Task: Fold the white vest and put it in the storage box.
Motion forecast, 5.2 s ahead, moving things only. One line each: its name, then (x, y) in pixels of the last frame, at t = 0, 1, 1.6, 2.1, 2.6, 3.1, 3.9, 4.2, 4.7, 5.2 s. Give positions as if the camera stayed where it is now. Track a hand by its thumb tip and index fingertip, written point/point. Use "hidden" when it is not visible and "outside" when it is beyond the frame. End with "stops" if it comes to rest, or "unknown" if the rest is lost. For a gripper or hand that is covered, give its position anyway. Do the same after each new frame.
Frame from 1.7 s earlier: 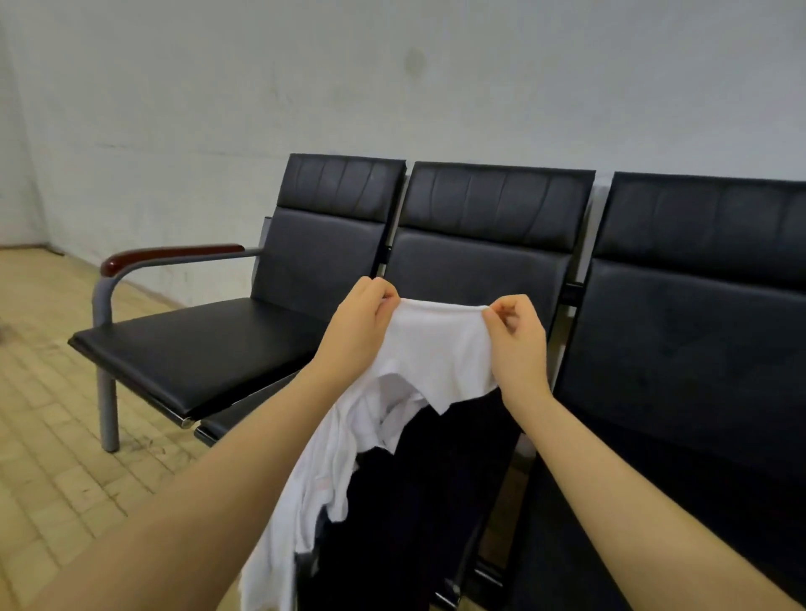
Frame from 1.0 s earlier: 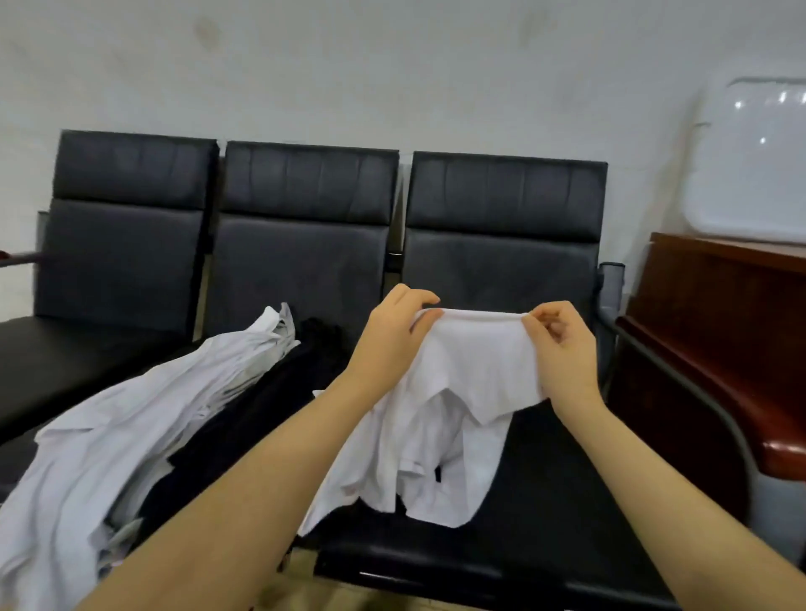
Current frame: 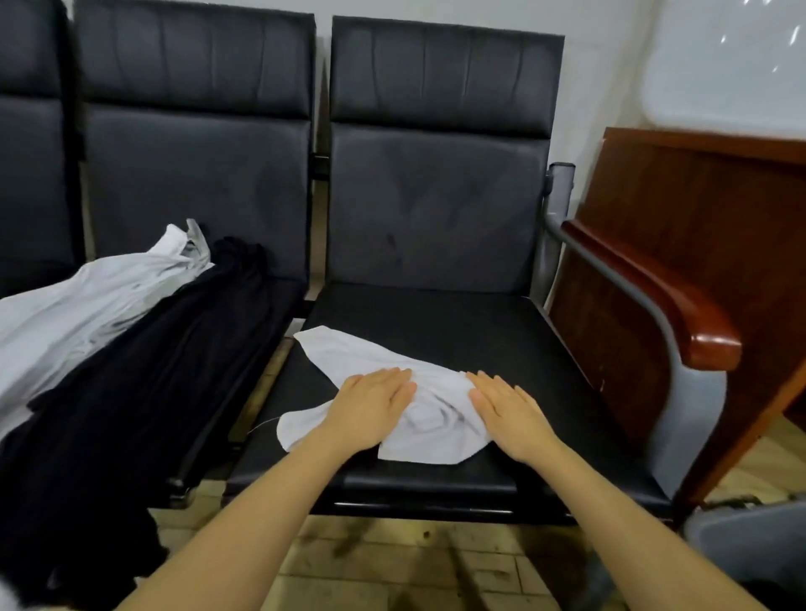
white vest: (422, 403) (417, 387) (375, 365) (377, 370) (373, 377) (375, 376) (440, 397) (439, 392) (428, 387) (414, 382)
left hand: (409, 381)/(412, 364) (402, 359)/(405, 337) (456, 392)/(451, 398) (446, 380)/(455, 372) (452, 397)/(451, 395) (452, 375)/(448, 378) (463, 347)/(462, 351) (439, 344)/(447, 349) (414, 375)/(413, 362) (518, 357)/(522, 343)
right hand: (473, 392)/(467, 370) (469, 350)/(459, 350) (466, 392)/(467, 389) (498, 365)/(492, 359) (469, 391)/(470, 382) (473, 413)/(474, 395) (504, 368)/(491, 351) (518, 364)/(504, 350) (529, 368)/(520, 367) (595, 349)/(571, 346)

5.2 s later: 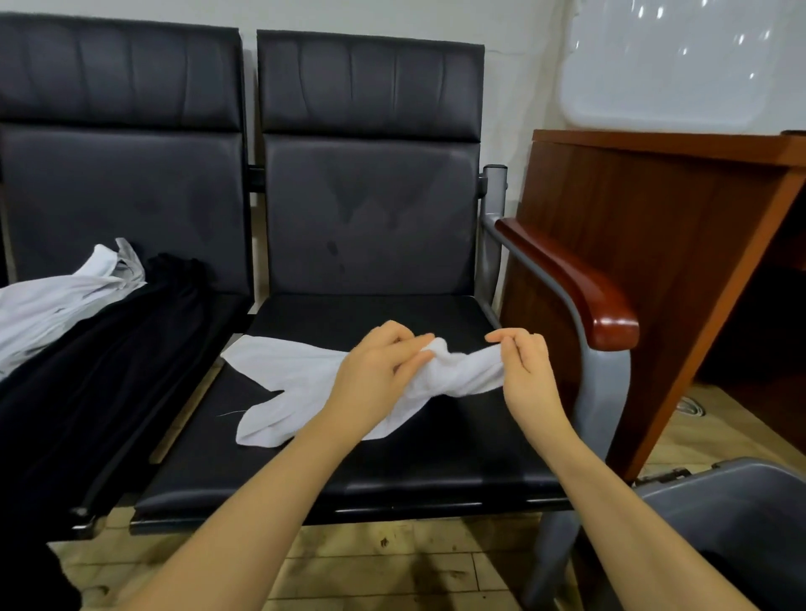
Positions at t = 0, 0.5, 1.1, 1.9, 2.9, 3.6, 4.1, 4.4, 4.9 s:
white vest: (330, 384) (375, 401) (379, 402) (355, 410) (334, 407) (338, 409) (324, 348) (302, 309) (353, 348)
left hand: (426, 351)/(435, 337) (371, 391)/(377, 387) (375, 384)/(377, 369) (331, 371)/(334, 362) (313, 418)/(315, 413) (285, 325)/(294, 316) (232, 160)/(237, 166) (169, 15)/(184, 30) (121, 79)/(160, 46)
right hand: (508, 338)/(486, 337) (408, 394)/(418, 387) (446, 361)/(449, 369) (403, 366)/(402, 359) (369, 387)/(371, 394) (438, 338)/(430, 326) (461, 162)/(450, 158) (510, 7)/outside (561, 77)/(521, 74)

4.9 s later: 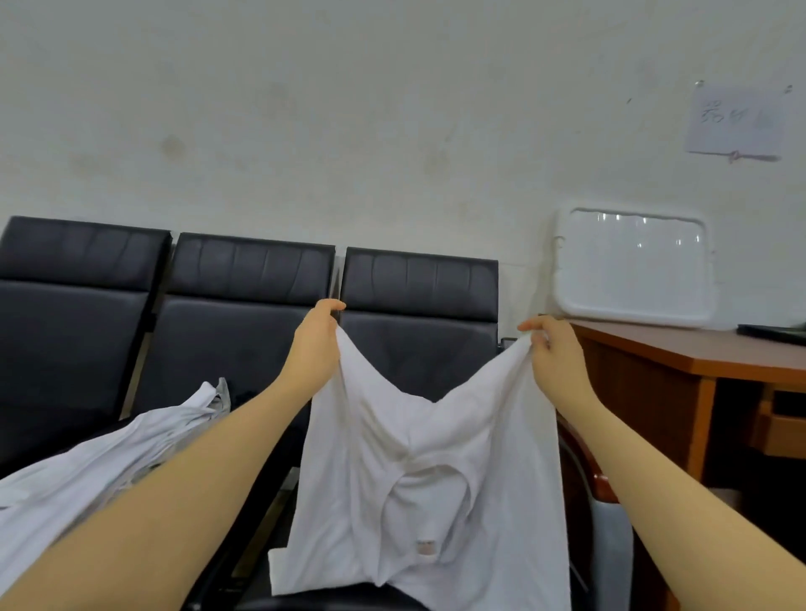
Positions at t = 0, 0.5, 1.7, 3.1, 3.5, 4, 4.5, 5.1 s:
white vest: (426, 479) (424, 516) (449, 498) (410, 589) outside outside (414, 581) (412, 495)
left hand: (325, 323)/(342, 307) (352, 401)/(345, 399) (366, 338)/(359, 347) (328, 493)/(336, 491) (309, 513)/(323, 490) (341, 508)/(346, 512) (351, 463)/(358, 467) (366, 397)/(367, 398)
right hand: (540, 334)/(520, 329) (512, 396)/(510, 394) (558, 357)/(556, 358) (493, 495)/(491, 498) (488, 513)/(484, 516) (476, 511)/(470, 515) (477, 475)/(472, 478) (474, 409)/(472, 411)

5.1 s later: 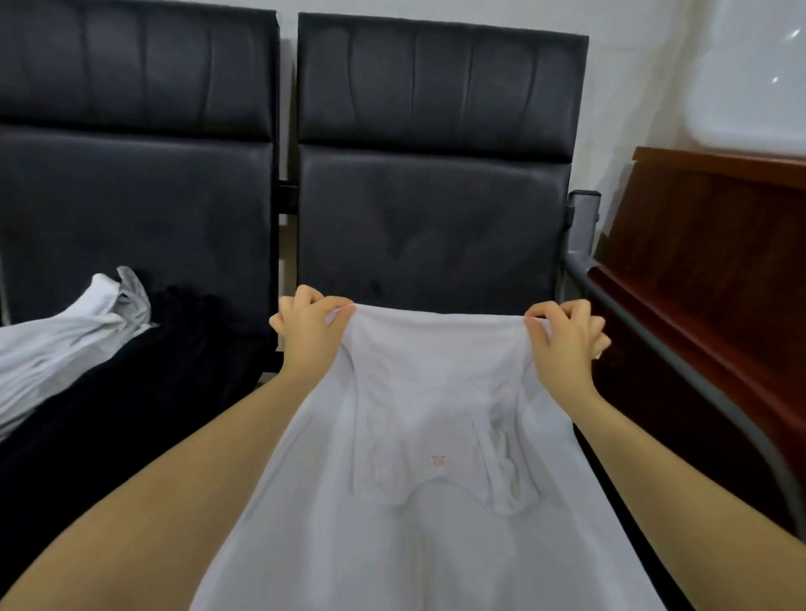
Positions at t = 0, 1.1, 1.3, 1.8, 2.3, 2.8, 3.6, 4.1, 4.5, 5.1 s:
white vest: (428, 460) (435, 599) (428, 595) (435, 553) (422, 560) (398, 571) (475, 603) (501, 598) (470, 578) (466, 553)
left hand: (347, 303)/(350, 303) outside (268, 602)/outside (377, 585)/(365, 508) (270, 509)/(255, 460) (252, 473)/(254, 421) (507, 489)/(521, 445) (507, 469)/(510, 439) (438, 503)/(445, 466) (444, 485)/(454, 454)
right hand: (534, 319)/(530, 322) outside (593, 604)/(576, 566) (514, 593)/(517, 524) (463, 524)/(459, 476) (383, 532)/(388, 479) (521, 558)/(510, 524) (554, 502)/(554, 496) (490, 494)/(502, 481) (492, 477)/(505, 440)

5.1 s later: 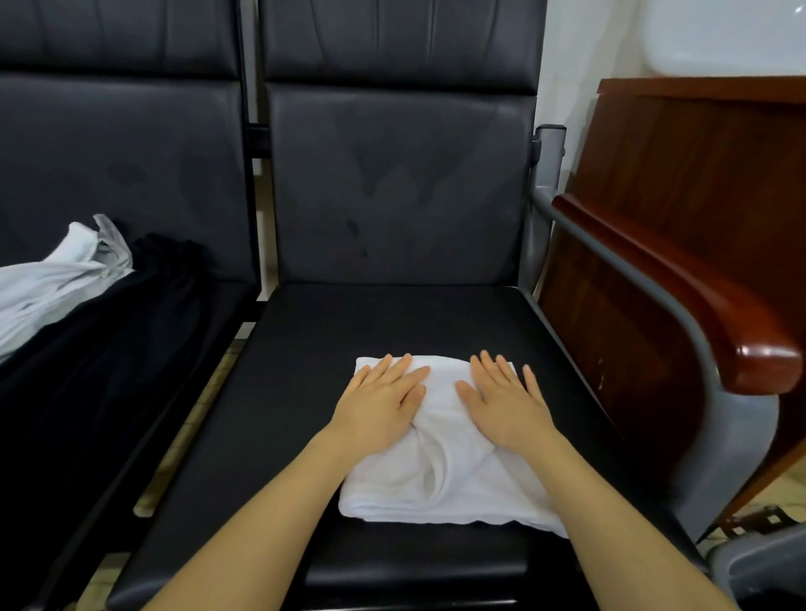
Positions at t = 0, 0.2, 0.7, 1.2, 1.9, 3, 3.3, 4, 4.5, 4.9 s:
white vest: (441, 441) (442, 431) (435, 423) (445, 435) (444, 427) (458, 464) (556, 449) outside outside outside
left hand: (419, 384)/(428, 361) (417, 376)/(423, 355) (407, 453)/(407, 405) (447, 480)/(440, 420) (423, 467)/(423, 424) (407, 396)/(410, 359) (501, 381)/(501, 333) outside outside outside
right hand: (462, 378)/(474, 351) (465, 368)/(471, 346) (420, 418)/(426, 380) (471, 433)/(475, 410) (477, 474)/(477, 425) (513, 420)/(495, 392) (644, 410)/(630, 365) outside outside outside

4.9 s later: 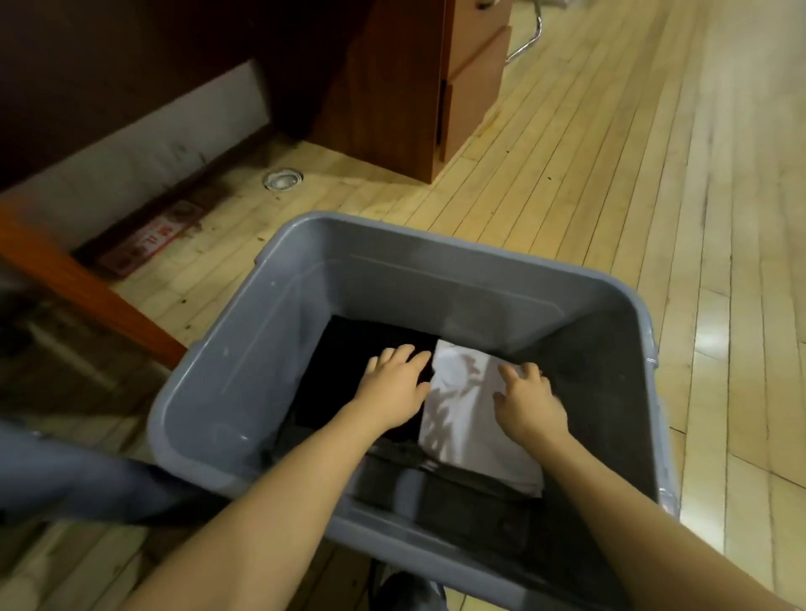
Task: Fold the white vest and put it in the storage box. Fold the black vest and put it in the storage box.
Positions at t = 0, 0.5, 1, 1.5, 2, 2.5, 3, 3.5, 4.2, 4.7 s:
left hand: (429, 376)/(426, 341) (217, 372)/(220, 318) unknown
right hand: (497, 388)/(502, 361) (307, 342)/(310, 313) outside unknown

